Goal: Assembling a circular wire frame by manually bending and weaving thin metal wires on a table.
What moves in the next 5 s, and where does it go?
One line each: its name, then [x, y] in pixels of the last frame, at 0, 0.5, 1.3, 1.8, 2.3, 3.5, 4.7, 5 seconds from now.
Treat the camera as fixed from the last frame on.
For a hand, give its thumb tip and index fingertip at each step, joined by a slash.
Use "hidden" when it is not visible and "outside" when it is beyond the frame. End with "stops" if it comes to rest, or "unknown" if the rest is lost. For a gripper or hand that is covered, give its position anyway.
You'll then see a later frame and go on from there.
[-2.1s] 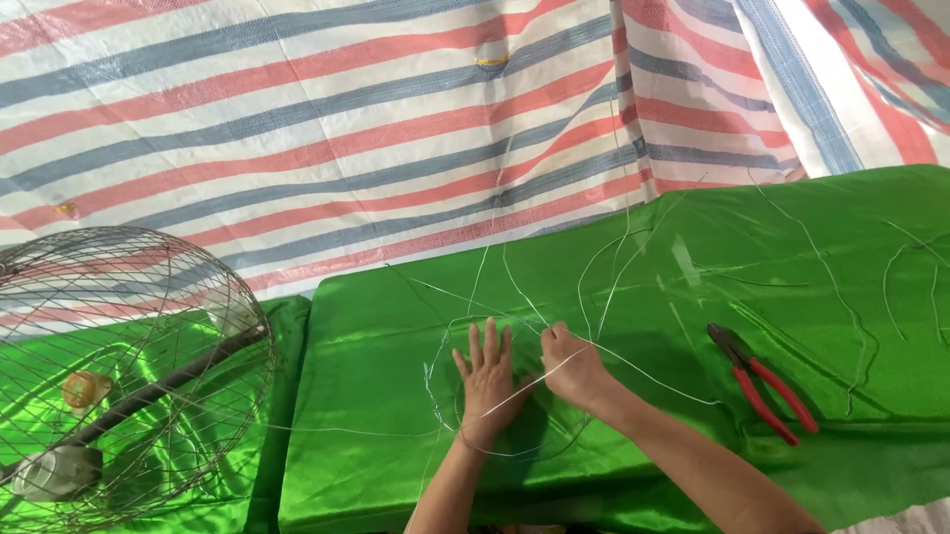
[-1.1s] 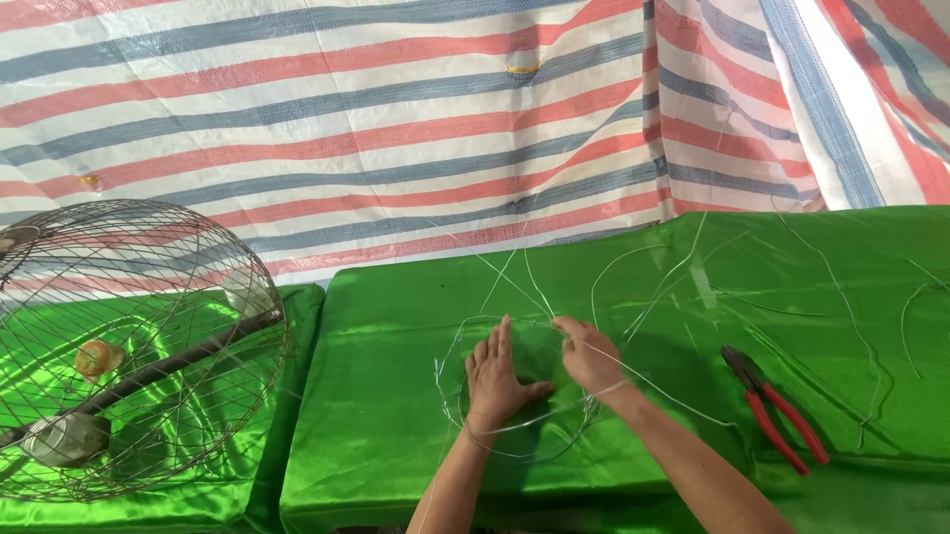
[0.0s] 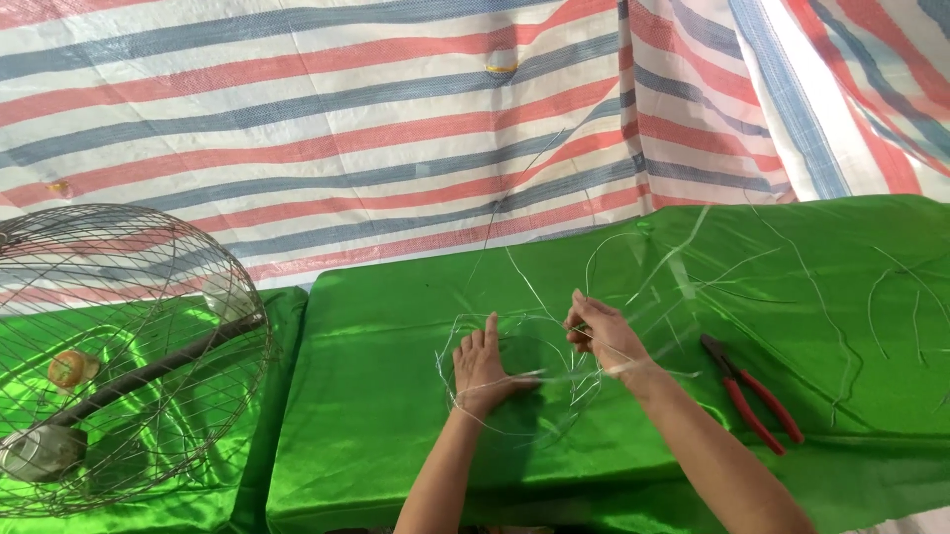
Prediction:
circular thin wire frame with loose strands: [514, 374] [511, 373] [517, 379] [519, 389] stops
left hand: [540, 389]/[491, 317] [534, 390]/[491, 317] [540, 389]/[513, 336] [547, 416]/[531, 368] [546, 436]/[542, 395] [516, 479]/[535, 455] [525, 461]/[543, 434] [529, 464]/[549, 427]
right hand: [574, 293]/[569, 317] [593, 306]/[571, 313] [583, 293]/[565, 317] [577, 314]/[560, 309] [577, 302]/[570, 309] [582, 313]/[568, 308] [646, 406]/[635, 412] [752, 355]/[700, 353]

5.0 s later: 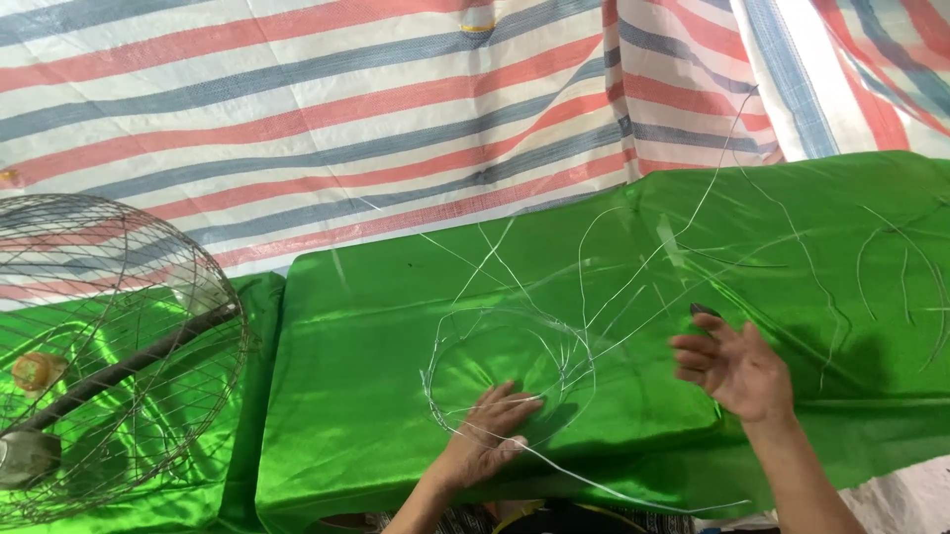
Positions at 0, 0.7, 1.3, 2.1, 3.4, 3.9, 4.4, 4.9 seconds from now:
circular thin wire frame with loose strands: [511, 374] [501, 376] [495, 376] [484, 375] [494, 364] stops
left hand: [524, 442]/[542, 403] [565, 437]/[555, 370] [572, 456]/[562, 372] [571, 451]/[557, 375] [556, 453]/[543, 382] [427, 434]/[402, 419] [427, 396]/[428, 383] [404, 372]/[404, 351]
right hand: [747, 321]/[695, 322] [573, 365]/[567, 322] [562, 372]/[554, 332] [563, 352]/[545, 325] [563, 349]/[563, 316] [563, 345]/[559, 315] [566, 354]/[557, 316] [567, 357]/[557, 317]

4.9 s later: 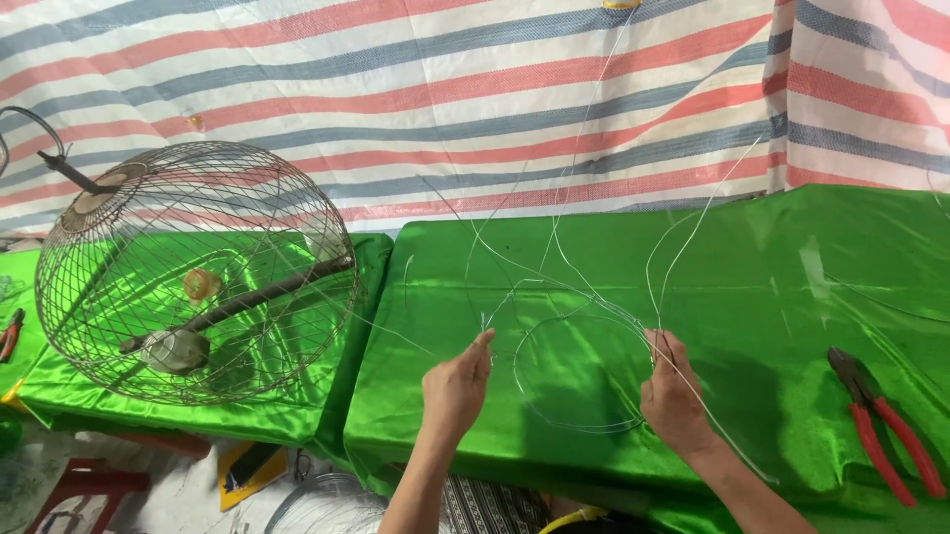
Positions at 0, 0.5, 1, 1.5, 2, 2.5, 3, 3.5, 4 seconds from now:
left hand: [485, 352]/[488, 332] [493, 335]/[494, 318] [491, 344]/[496, 351] [509, 355]/[479, 337] [493, 356]/[496, 348] [496, 360]/[498, 363] [499, 360]/[499, 369] [500, 367]/[496, 367] [504, 377]/[505, 386]
right hand: [654, 375]/[652, 331] [655, 374]/[660, 332] [646, 376]/[657, 335] [638, 371]/[660, 345] [635, 431]/[639, 404] [492, 345]/[495, 351] [494, 328]/[505, 345] [485, 337]/[497, 348] [490, 321]/[504, 335]

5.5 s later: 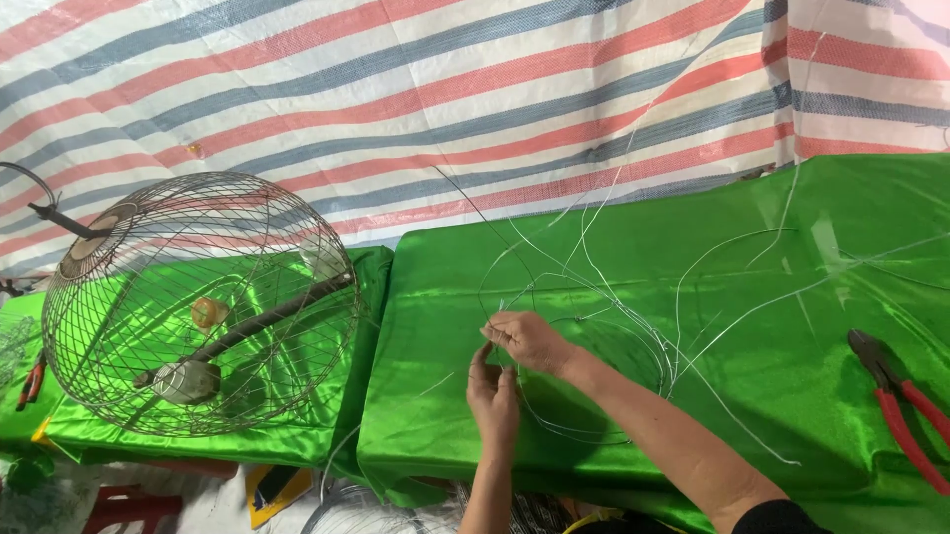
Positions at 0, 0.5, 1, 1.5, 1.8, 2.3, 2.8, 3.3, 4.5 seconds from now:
circular thin wire frame with loose strands: [589, 363] [591, 363] [593, 367] [597, 369] [600, 370] [593, 372] [581, 365] [563, 354] [558, 354]
left hand: [508, 368]/[496, 347] [510, 368]/[501, 354] [511, 375]/[496, 350] [514, 368]/[500, 345] [520, 369]/[494, 344] [522, 386]/[489, 358] [494, 390]/[493, 364] [501, 387]/[477, 359] [498, 385]/[475, 365]
right hand: [486, 335]/[502, 349] [484, 333]/[473, 319] [478, 335]/[470, 329] [480, 335]/[472, 322] [505, 348]/[494, 315] [650, 479]/[635, 443] [659, 441]/[654, 408] [638, 408]/[634, 371] [677, 335]/[674, 317]

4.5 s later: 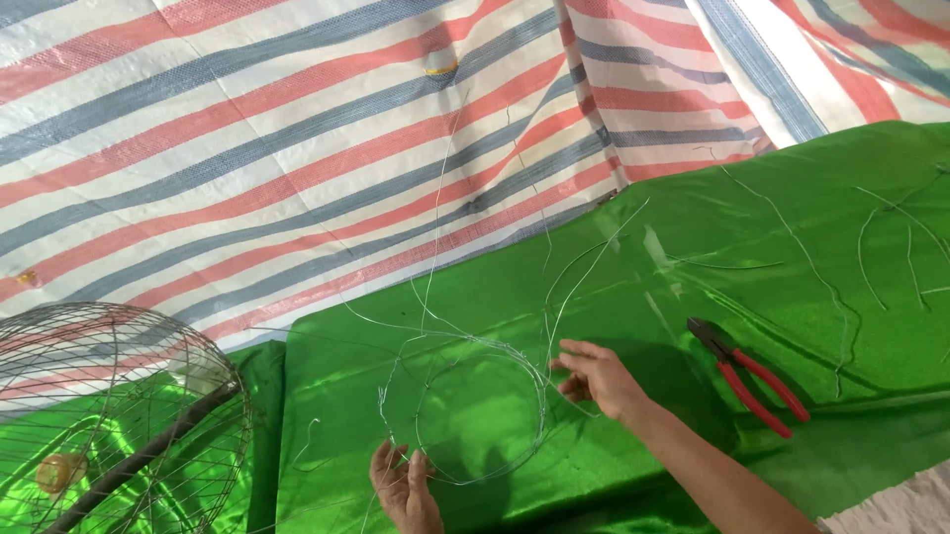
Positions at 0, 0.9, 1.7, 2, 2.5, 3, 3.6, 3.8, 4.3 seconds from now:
left hand: [415, 456]/[389, 442] [395, 463]/[404, 443] [414, 430]/[424, 444] [432, 446]/[394, 438] [538, 409]/[523, 386] [529, 389]/[534, 383] [530, 395]/[532, 377] [542, 405]/[536, 382] [539, 407]/[535, 374]
right hand: [565, 360]/[562, 343] [573, 328]/[564, 307] [601, 326]/[586, 313] [582, 323]/[567, 304] [572, 334]/[556, 317] [576, 341]/[561, 338] [596, 301]/[576, 301] [591, 296]/[567, 291] [581, 320]/[562, 300]

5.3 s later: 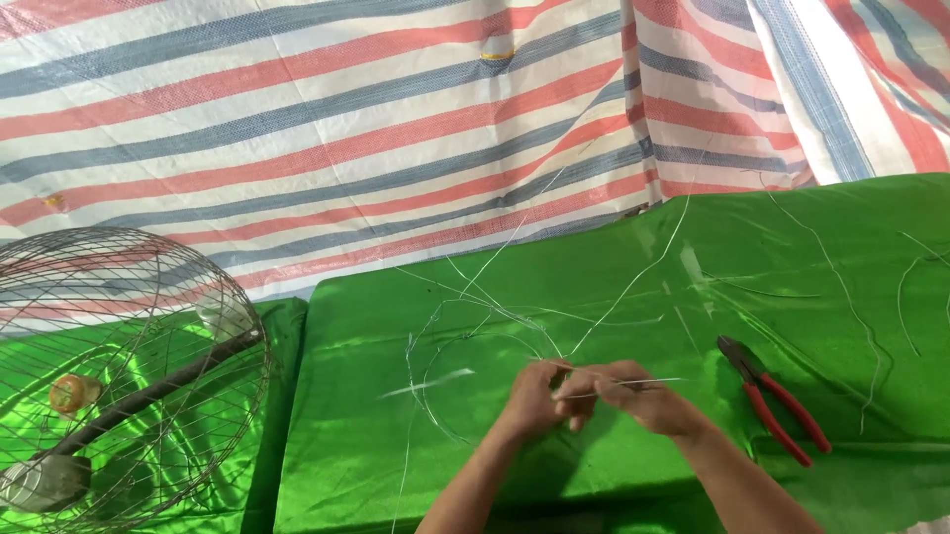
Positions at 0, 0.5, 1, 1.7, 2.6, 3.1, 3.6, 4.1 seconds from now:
circular thin wire frame with loose strands: [488, 374] [487, 376] [484, 381] [486, 376] [484, 377] [469, 373] [468, 370] [476, 363]
left hand: [577, 399]/[575, 389] [559, 403]/[556, 370] [530, 381]/[542, 388] [531, 383]/[542, 394] [528, 398]/[538, 410] [524, 451]/[520, 453] [523, 443]/[513, 423] [512, 445]/[510, 443]
right hand: [595, 389]/[559, 403] [560, 298]/[520, 321] [526, 361]/[525, 366] [541, 383]/[556, 388] [526, 373]/[543, 387] [496, 373]/[527, 387] [484, 371]/[519, 389] [507, 397]/[505, 387]

